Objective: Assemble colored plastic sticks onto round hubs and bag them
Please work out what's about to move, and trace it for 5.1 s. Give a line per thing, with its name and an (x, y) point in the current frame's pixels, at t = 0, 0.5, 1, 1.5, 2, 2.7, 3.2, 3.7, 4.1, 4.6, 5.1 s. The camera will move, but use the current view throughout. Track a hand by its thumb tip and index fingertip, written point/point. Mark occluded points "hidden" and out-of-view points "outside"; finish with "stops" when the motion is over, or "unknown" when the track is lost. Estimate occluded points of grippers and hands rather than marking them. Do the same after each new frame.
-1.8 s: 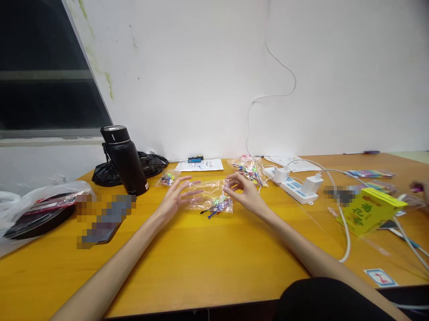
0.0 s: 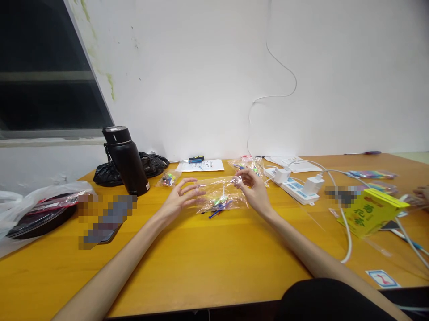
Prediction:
clear plastic bag: (221, 193) (219, 193) (212, 186) (211, 196) (177, 189) (171, 195) (167, 198) stops
white arrow stick: hidden hidden hidden hidden (224, 194) hidden hidden (227, 201) (223, 188) (221, 197) (219, 203)
white round hub: hidden hidden hidden hidden (224, 199) hidden hidden (226, 197) (223, 191) (219, 196) (216, 203)
yellow arrow stick: hidden hidden hidden hidden (212, 198) (212, 198) (212, 198) (215, 216) (222, 222) (218, 220) (218, 220)
yellow round hub: hidden hidden hidden hidden (216, 200) (216, 200) (216, 207) (216, 216) (220, 221) (216, 221) (216, 221)
green arrow stick: hidden hidden hidden hidden hidden hidden (211, 209) (209, 216) (211, 223) (203, 230) (203, 230)
green round hub: (217, 202) (217, 202) (217, 202) (217, 202) (217, 202) (217, 202) (217, 202) (207, 217) (209, 223) stops
black arrow stick with hub: (210, 210) (210, 210) (210, 210) (210, 210) (210, 210) (210, 210) (211, 216) (212, 222) (212, 228) stops
blue arrow stick with hub: (219, 210) (219, 210) (219, 210) (219, 210) (219, 210) (219, 210) (219, 210) (216, 223) (225, 229) (219, 231) (219, 231)
left hand: (198, 190)/(196, 182) (199, 191)/(197, 184) (196, 192)/(191, 172) (210, 214)/(209, 180) (173, 202)/(176, 175) (187, 193)/(190, 173) (221, 227)/(223, 203) (220, 229)/(220, 214) (226, 232)/(225, 221) (216, 207)/(217, 195) (217, 203)/(218, 202)
right hand: (235, 180)/(236, 177) (235, 179)/(236, 178) (231, 183)/(232, 177) (223, 193)/(221, 187) (231, 187)/(227, 184) (227, 197)/(219, 194) (225, 204)/(218, 202) (228, 200)/(225, 197) (224, 192)/(222, 188) (219, 199)/(218, 195) (216, 204)/(215, 201)

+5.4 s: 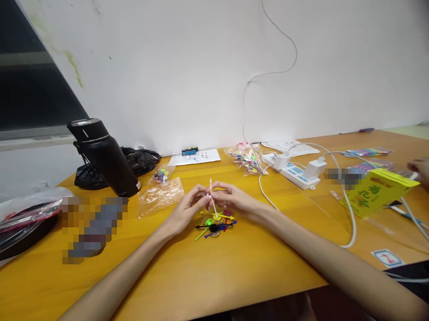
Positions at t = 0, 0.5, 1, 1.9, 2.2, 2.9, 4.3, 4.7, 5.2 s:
white arrow stick: (212, 196) (210, 204) (213, 209) (207, 185) (207, 184) (212, 190) stops
white round hub: (209, 195) (209, 200) (210, 204) hidden hidden (201, 195) hidden hidden (244, 187)
yellow arrow stick: (219, 216) (219, 216) (219, 216) (219, 216) (219, 216) (219, 216) (219, 216) (219, 216) (213, 201)
yellow round hub: (217, 217) (217, 217) (217, 217) (217, 217) (217, 217) (217, 217) (217, 217) (217, 217) (212, 201)
red arrow stick with hub: (227, 214) (227, 214) (227, 214) (227, 214) (227, 214) (227, 214) (227, 214) (227, 214) (219, 208)
left hand: (210, 197)/(213, 198) (211, 201)/(212, 202) (213, 203)/(210, 207) (201, 192)/(202, 192) (202, 191)/(203, 197) (201, 188)/(206, 198) (211, 204)/(212, 204) (211, 206)/(212, 207) (204, 193)/(205, 189)
right hand: (213, 196)/(211, 194) (212, 200)/(211, 201) (211, 204)/(210, 203) (215, 184)/(214, 184) (213, 181)/(211, 181) (213, 188)/(208, 184) (240, 182)/(243, 181) (239, 178)/(243, 178) (215, 192)/(213, 196)

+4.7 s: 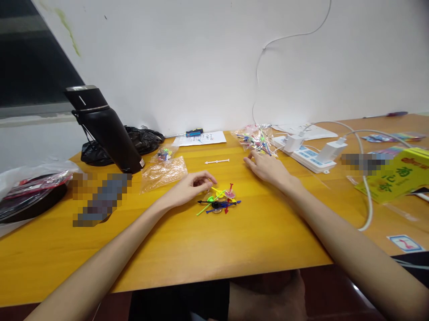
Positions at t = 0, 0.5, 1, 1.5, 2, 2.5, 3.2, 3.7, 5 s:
yellow arrow stick: (222, 193) (217, 178) (211, 178) (217, 170) (218, 171) (218, 175) (215, 172) (211, 167) (214, 164)
yellow round hub: (220, 194) (215, 178) (211, 180) (216, 172) (216, 172) (216, 175) (207, 178) hidden hidden
red arrow stick with hub: (230, 195) (223, 185) (221, 186) (218, 185) (214, 191) (219, 202) stops
left hand: (214, 183)/(216, 185) (207, 170)/(209, 166) (207, 169)/(208, 167) (215, 177)/(222, 182) (221, 187)/(225, 184) (216, 178)/(219, 175) (212, 178)/(213, 181) (206, 171)/(203, 173) (207, 170)/(205, 176)
right hand: (246, 158)/(250, 159) (219, 169)/(217, 174) (214, 178)/(210, 179) (219, 169)/(213, 168) (219, 171)/(215, 170) (219, 173)/(213, 172) (218, 173)/(218, 181) (216, 171)/(213, 167) (222, 163)/(222, 164)

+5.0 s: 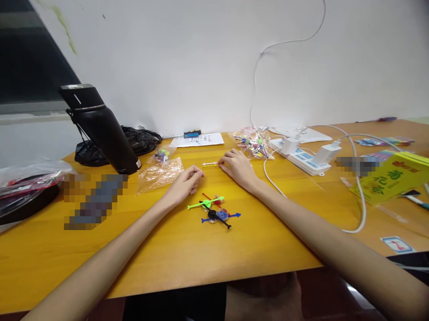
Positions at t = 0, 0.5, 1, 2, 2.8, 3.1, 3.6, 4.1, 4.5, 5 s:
yellow round hub: hidden (203, 174) (201, 176) (241, 161) hidden hidden hidden hidden hidden hidden
green arrow stick: (206, 202) (206, 202) (206, 202) (206, 202) (214, 202) (214, 200) (206, 198) (213, 197) (212, 200) (213, 192)
left hand: (205, 172)/(203, 178) (202, 167)/(206, 165) (203, 167)/(208, 173) (210, 183)/(213, 185) (220, 203)/(218, 202) (220, 197)/(215, 198) (218, 192)/(214, 191) (220, 196)/(217, 196) (218, 203)/(217, 196) (217, 195)/(215, 188)
right hand: (220, 164)/(219, 165) (216, 165)/(214, 165) (202, 181)/(200, 171) (241, 163)/(242, 160) (242, 158)/(241, 159) (243, 155)/(240, 157) (241, 155)/(238, 156) (238, 156)/(233, 156) stops

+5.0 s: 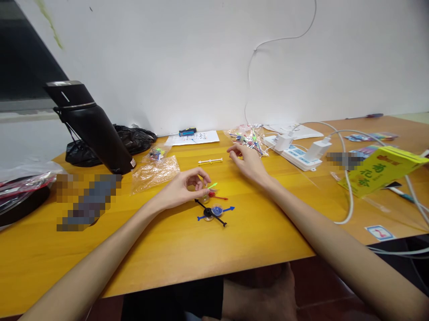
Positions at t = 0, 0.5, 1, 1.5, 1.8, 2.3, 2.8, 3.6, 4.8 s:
green arrow stick: (207, 188) (193, 174) (194, 167) (198, 175) (203, 164) (204, 175) (204, 173) (203, 170) (205, 175)
green round hub: hidden (196, 175) (196, 167) (199, 175) (202, 175) (207, 176) (206, 174) (204, 170) hidden
left hand: (213, 191)/(210, 185) (199, 167)/(198, 163) (195, 164)/(193, 162) (199, 170)/(194, 172) (201, 171)/(193, 171) (204, 174)/(211, 167) (205, 175)/(210, 169) (201, 172)/(201, 169) (206, 174)/(205, 181)
right hand: (233, 153)/(228, 152) (208, 184)/(203, 185) (204, 175)/(198, 165) (200, 181)/(192, 166) (202, 174)/(196, 171) (206, 163)/(206, 171) (206, 164)/(206, 171) (203, 176)/(199, 167) (204, 167)/(201, 173)

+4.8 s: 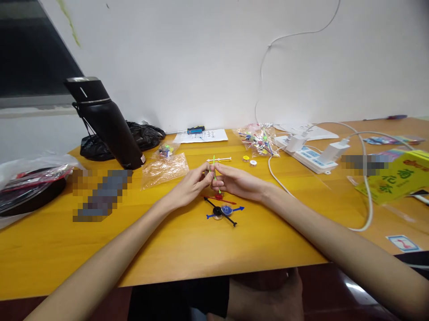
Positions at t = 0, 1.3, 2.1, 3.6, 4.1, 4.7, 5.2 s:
green arrow stick: (216, 174) (215, 176) (217, 172) (213, 167) (215, 165) stops
left hand: (217, 173)/(216, 180) (216, 174)/(215, 182) (217, 174)/(216, 179) (211, 169)/(210, 177) (207, 165)/(205, 172) (206, 165)/(207, 164) (211, 171)/(203, 167)
right hand: (215, 165)/(212, 172) (215, 171)/(217, 175) (216, 165)/(215, 172) (218, 169)/(215, 169) (220, 165)/(220, 166) (223, 162)/(222, 163) (222, 160)/(219, 160)

